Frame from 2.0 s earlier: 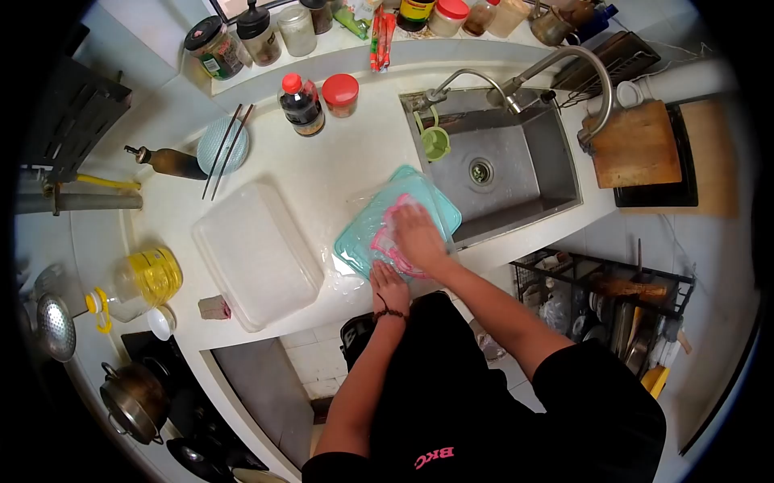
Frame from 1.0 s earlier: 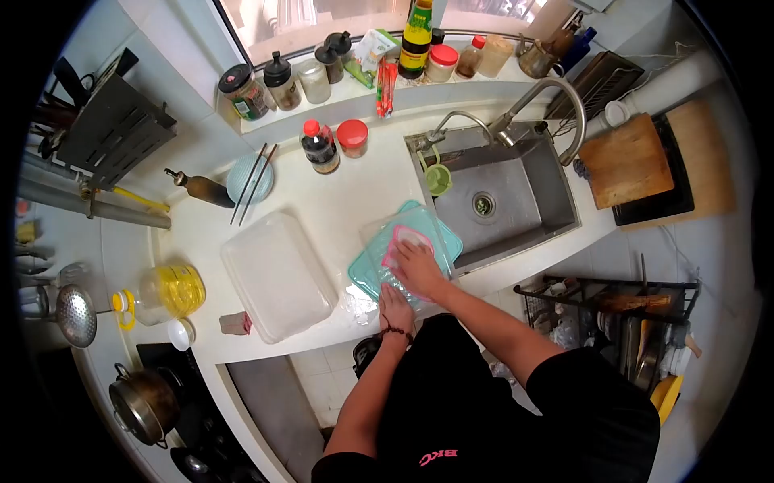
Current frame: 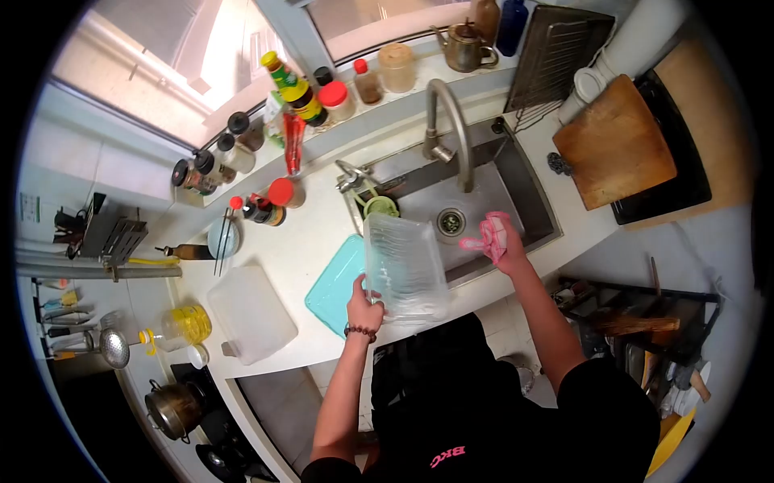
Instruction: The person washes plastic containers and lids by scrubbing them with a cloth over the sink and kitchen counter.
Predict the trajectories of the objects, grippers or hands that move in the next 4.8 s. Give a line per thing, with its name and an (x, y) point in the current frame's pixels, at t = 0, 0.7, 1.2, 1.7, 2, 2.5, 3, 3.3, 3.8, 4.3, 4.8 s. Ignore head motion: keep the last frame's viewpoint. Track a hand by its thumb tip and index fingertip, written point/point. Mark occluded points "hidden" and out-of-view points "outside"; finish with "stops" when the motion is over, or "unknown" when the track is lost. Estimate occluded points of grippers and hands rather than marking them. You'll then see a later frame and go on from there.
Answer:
clear ribbed plastic tray: (405, 268) (415, 204) (410, 215) (422, 212) (434, 215) (436, 221) (426, 223) (427, 226) (420, 224) (414, 218) (413, 216)
pink and white cloth: (492, 237) (483, 204) (468, 171) (468, 158) (470, 161) (466, 178) (444, 226) (446, 220) (458, 222) (463, 242) (454, 244)
metal faucet lever: (447, 156) (447, 156) (459, 143) stops
left hand: (378, 300)/(366, 276) (389, 247)/(395, 208) (385, 253)/(380, 219) (396, 256)/(386, 228) (407, 256)/(398, 228) (411, 267)/(399, 245) (405, 263)/(398, 238) (398, 262)/(397, 240) (382, 255)/(378, 241) (372, 256)/(366, 246) (374, 258)/(365, 250)
right hand: (497, 220)/(491, 218) (476, 188)/(479, 187) (464, 143)/(461, 150) (458, 147)/(460, 147) (461, 148)/(460, 146) (462, 175)/(462, 176) (444, 228)/(442, 221) (450, 220)/(448, 220) (453, 223)/(448, 219) (457, 227)/(452, 223) (455, 229)/(446, 225)

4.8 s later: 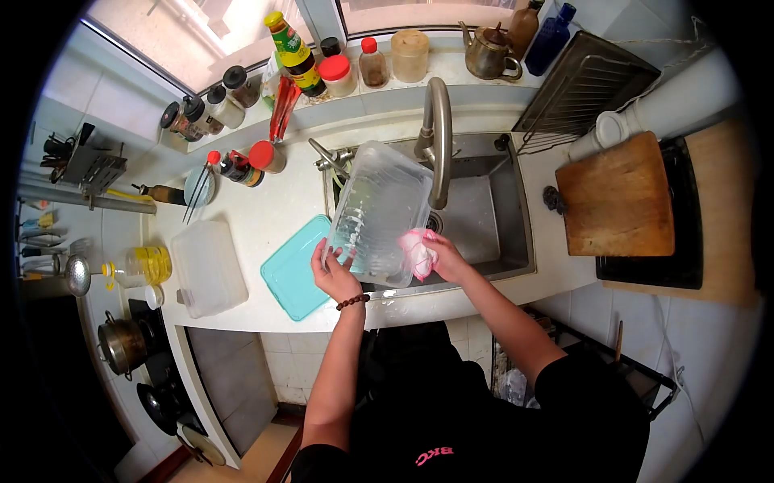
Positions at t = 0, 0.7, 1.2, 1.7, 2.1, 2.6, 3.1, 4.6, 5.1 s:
clear ribbed plastic tray: (381, 215) (407, 232) (417, 222) (420, 224) (414, 225) (404, 230) (335, 250) (283, 271) (279, 266)
pink and white cloth: (418, 252) (467, 183) (462, 176) (475, 176) (463, 180) (465, 175) (409, 253) (275, 244) (259, 268)
left hand: (329, 248)/(323, 237) (359, 256)/(366, 253) (368, 244)/(375, 243) (371, 242)/(378, 242) (365, 244)/(373, 243) (354, 250)/(364, 249) (285, 245)/(292, 244) (294, 304)/(285, 281) (297, 289)/(292, 275)
right hand: (423, 238)/(415, 231) (466, 168)/(473, 150) (456, 167)/(457, 149) (472, 162)/(471, 154) (455, 162)/(455, 161) (452, 155)/(455, 156) (396, 239)/(401, 239) (274, 255)/(272, 243) (264, 278)/(255, 267)

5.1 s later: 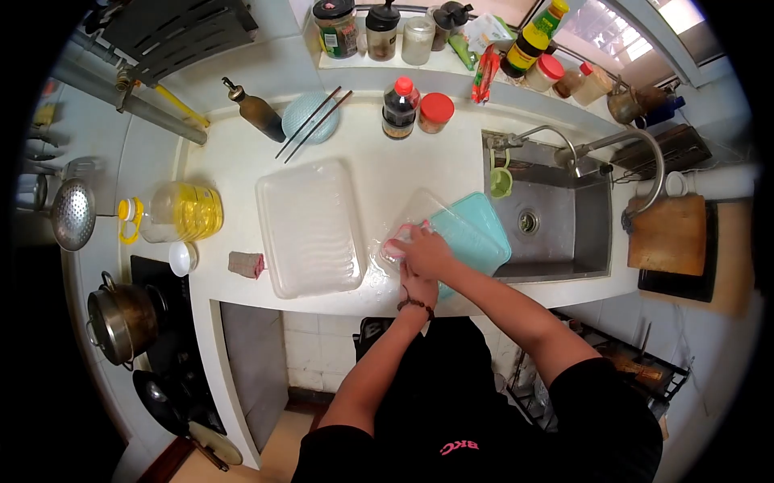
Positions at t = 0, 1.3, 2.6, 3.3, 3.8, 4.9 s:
clear ribbed plastic tray: (423, 239) (444, 249) (449, 247) stops
pink and white cloth: (405, 238) (443, 225) (449, 228) (448, 241) (455, 245) (456, 247)
right hand: (412, 252)/(399, 236) (447, 238)/(444, 214) (451, 243)/(446, 216) (451, 251)/(449, 226) (459, 245)/(460, 215) (461, 252)/(458, 228)

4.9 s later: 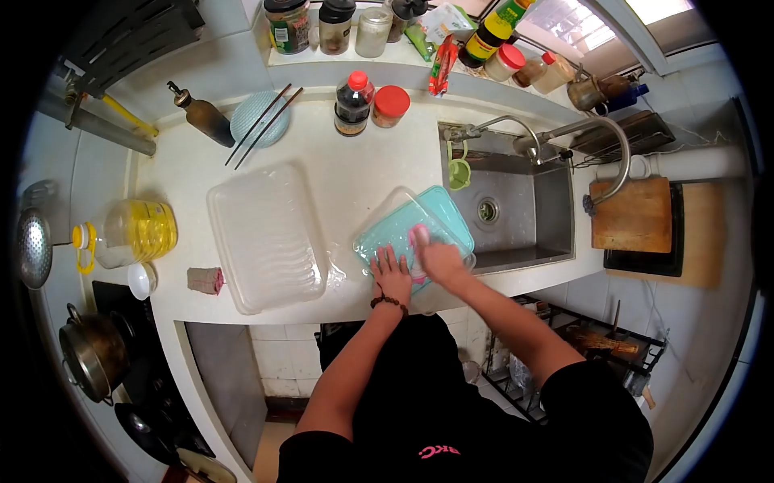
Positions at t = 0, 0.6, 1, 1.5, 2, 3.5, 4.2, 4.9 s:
pink and white cloth: (418, 244) (425, 252) (419, 255) (423, 248) (421, 256) (404, 219) (399, 220) (411, 243)
right hand: (424, 248)/(419, 224) (432, 254)/(428, 227) (430, 262)/(426, 234) (428, 262)/(428, 232) (430, 250)/(433, 240) (409, 211)/(412, 210) (398, 218)/(399, 216) (421, 245)/(421, 233)

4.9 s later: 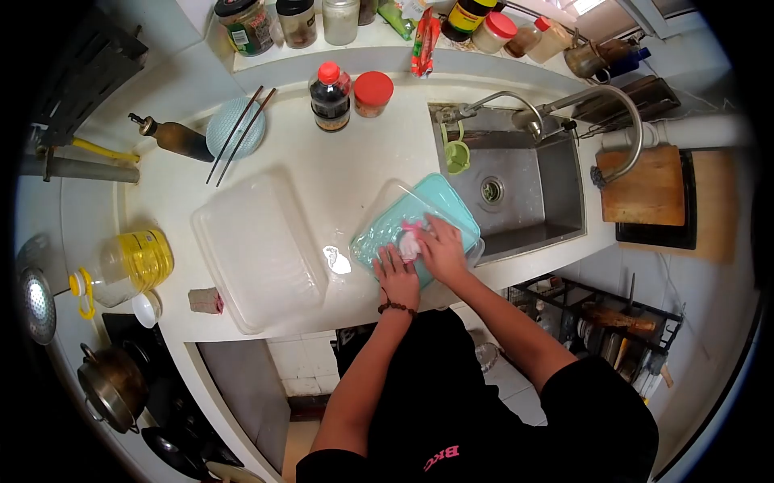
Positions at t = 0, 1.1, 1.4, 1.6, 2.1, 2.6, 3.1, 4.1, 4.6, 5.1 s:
clear ribbed plastic tray: (414, 238) (416, 241) (415, 243) (416, 244) (416, 245) (423, 253) (453, 249) (579, 202) (586, 187) (582, 193)
pink and white cloth: (411, 240) (433, 234) (426, 235) (425, 237) (431, 229) (484, 253) (510, 272) (617, 177) (621, 165) (634, 185)
left hand: (407, 273)/(403, 251) (409, 268)/(405, 251) (408, 274)/(404, 253) (407, 274)/(404, 250) (408, 278)/(404, 250) (389, 262)/(369, 236) (390, 240)/(389, 235) (536, 236)/(535, 233) (542, 227)/(539, 219) (533, 223)/(526, 213)
right hand: (422, 241)/(420, 228) (426, 257)/(431, 232) (427, 259)/(431, 235) (435, 256)/(438, 231) (439, 256)/(442, 229) (503, 248)/(500, 240) (511, 250)/(508, 252) (610, 157)/(609, 162) (617, 158)/(614, 149) (631, 185)/(628, 168)

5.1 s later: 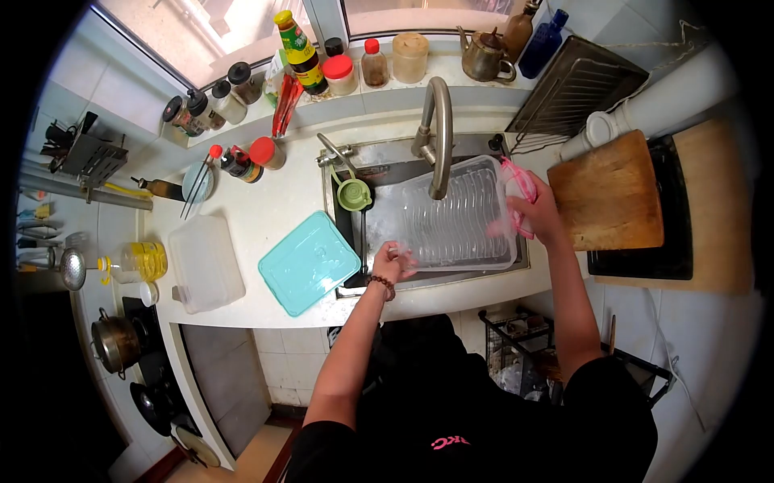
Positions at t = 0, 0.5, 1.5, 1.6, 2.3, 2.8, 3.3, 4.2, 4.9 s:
clear ribbed plastic tray: (450, 217) (439, 225) (376, 216) (373, 217) (387, 216) (393, 217) (369, 226) (275, 269) (286, 265)
pink and white cloth: (520, 197) (512, 207) (449, 228) (472, 231) (459, 174) (457, 181) (453, 184) (288, 262) (306, 268)
left hand: (407, 255)/(402, 244) (387, 242)/(378, 240) (344, 248)/(339, 245) (341, 248)/(337, 245) (353, 243)/(350, 243) (357, 247)/(355, 245) (338, 261)/(337, 259) (280, 303)/(271, 299) (289, 293)/(293, 277)
right hand: (509, 197)/(509, 175) (506, 206)/(504, 189) (461, 227)/(457, 220) (469, 218)/(469, 208) (453, 158)/(455, 149) (454, 154)/(456, 153) (451, 157)/(447, 159) (291, 259)/(288, 248) (313, 284)/(315, 277)

